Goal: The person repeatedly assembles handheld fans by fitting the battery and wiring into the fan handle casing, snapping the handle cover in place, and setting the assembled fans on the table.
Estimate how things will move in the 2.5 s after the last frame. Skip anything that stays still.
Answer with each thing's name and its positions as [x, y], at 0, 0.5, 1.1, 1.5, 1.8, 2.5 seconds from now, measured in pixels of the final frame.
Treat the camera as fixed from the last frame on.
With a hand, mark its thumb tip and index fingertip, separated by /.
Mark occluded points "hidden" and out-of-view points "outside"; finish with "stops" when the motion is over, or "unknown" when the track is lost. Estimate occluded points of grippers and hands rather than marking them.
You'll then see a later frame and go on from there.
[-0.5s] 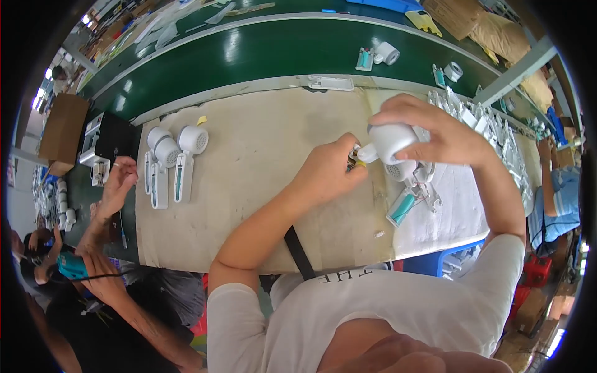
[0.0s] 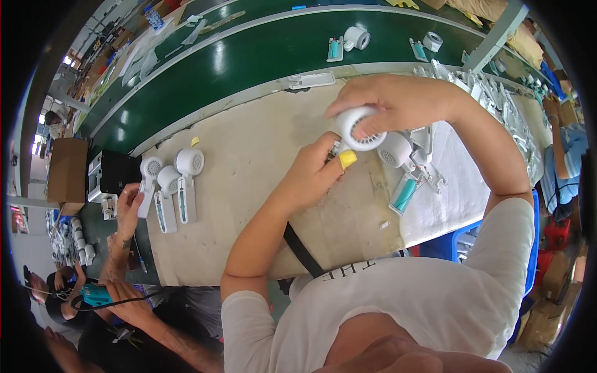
white handheld fan with open handle and teal battery: [349, 140] [305, 114] [309, 122] [304, 114] [313, 119] [312, 118]
left hand: [351, 158]/[343, 153] [310, 120]/[318, 108] [315, 133]/[314, 109] [302, 123]/[305, 102] [306, 126]/[314, 109] [310, 125]/[314, 106]
right hand: [360, 132]/[335, 114] [342, 150]/[353, 127] [353, 141]/[359, 134] [445, 155]/[439, 137] [439, 142]/[433, 128] [425, 133]/[438, 110]

